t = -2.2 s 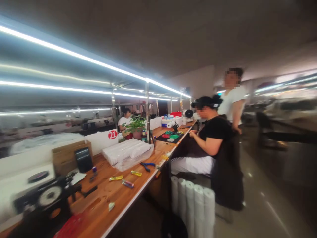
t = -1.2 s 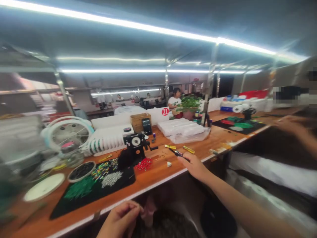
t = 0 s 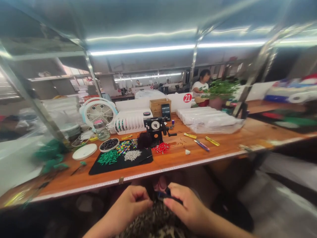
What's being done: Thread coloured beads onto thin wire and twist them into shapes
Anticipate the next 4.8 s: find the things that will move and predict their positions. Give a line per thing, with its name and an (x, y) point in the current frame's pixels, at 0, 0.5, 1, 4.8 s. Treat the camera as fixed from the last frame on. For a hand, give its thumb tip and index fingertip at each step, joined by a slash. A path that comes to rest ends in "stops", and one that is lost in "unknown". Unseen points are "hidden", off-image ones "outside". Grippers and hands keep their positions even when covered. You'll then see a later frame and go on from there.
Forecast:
blue-handled pliers: (164, 195) (163, 189) (161, 192) (229, 132)
purple-handled snips: (202, 145) (202, 145) (202, 145) (174, 150)
left hand: (153, 203)/(146, 209) (150, 180)/(147, 196) (151, 184)/(151, 196) unknown
right hand: (165, 199)/(172, 210) (165, 192)/(166, 203) (163, 196)/(161, 205) (167, 154)/(166, 153)

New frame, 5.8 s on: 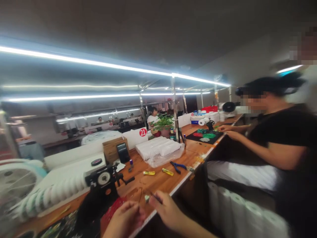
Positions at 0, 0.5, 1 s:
thin dark wire: (141, 197) (146, 186) (149, 186)
left hand: (143, 202)/(139, 204) (148, 188)/(147, 193) (151, 184)/(148, 189)
right hand: (149, 197)/(151, 207) (153, 186)/(154, 197) (154, 179)/(155, 186)

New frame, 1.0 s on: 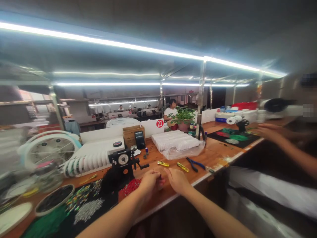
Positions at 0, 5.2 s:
thin dark wire: (162, 173) (201, 230)
left hand: (164, 172)/(161, 176) (190, 217)/(186, 220)
right hand: (167, 168)/(168, 175) (216, 220)/(212, 236)

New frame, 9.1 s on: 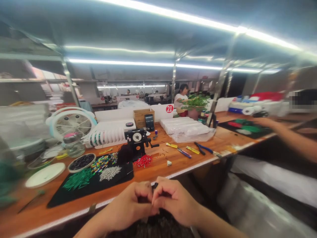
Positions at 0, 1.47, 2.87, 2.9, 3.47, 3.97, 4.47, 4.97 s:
thin dark wire: (153, 188) (153, 186) (139, 201) (137, 201) (87, 222) (88, 223) (86, 199) (106, 162)
left hand: (163, 213)/(158, 218) (158, 191)/(151, 199) (138, 212)/(137, 218) (135, 213)/(134, 219) (85, 223)/(79, 237) (84, 226)/outside (87, 191)/(84, 202) (105, 163)/(104, 170)
right hand: (153, 207)/(155, 209) (154, 187)/(151, 186) (139, 209)/(144, 212) (136, 211)/(142, 213) (132, 169)/(132, 170) (133, 167)/(134, 169) (129, 165)/(126, 165) (111, 156)/(111, 161)

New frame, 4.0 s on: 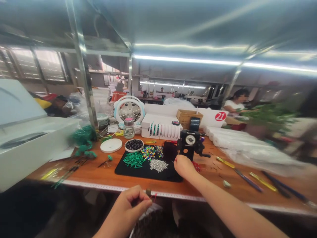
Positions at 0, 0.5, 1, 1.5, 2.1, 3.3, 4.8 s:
thin dark wire: (154, 198) (150, 175) (166, 148) (162, 123) (162, 123) (162, 136) hidden
left hand: (153, 200)/(145, 210) (153, 169)/(147, 176) (166, 149)/(162, 155) (162, 124)/(162, 128) (162, 126)/(162, 128) (161, 139)/(162, 141) unknown
right hand: (177, 162)/(176, 164) (176, 158)/(173, 157) (173, 145)/(171, 149) (166, 123)/(165, 123) (166, 123)/(164, 122) (166, 124)/(161, 124) unknown

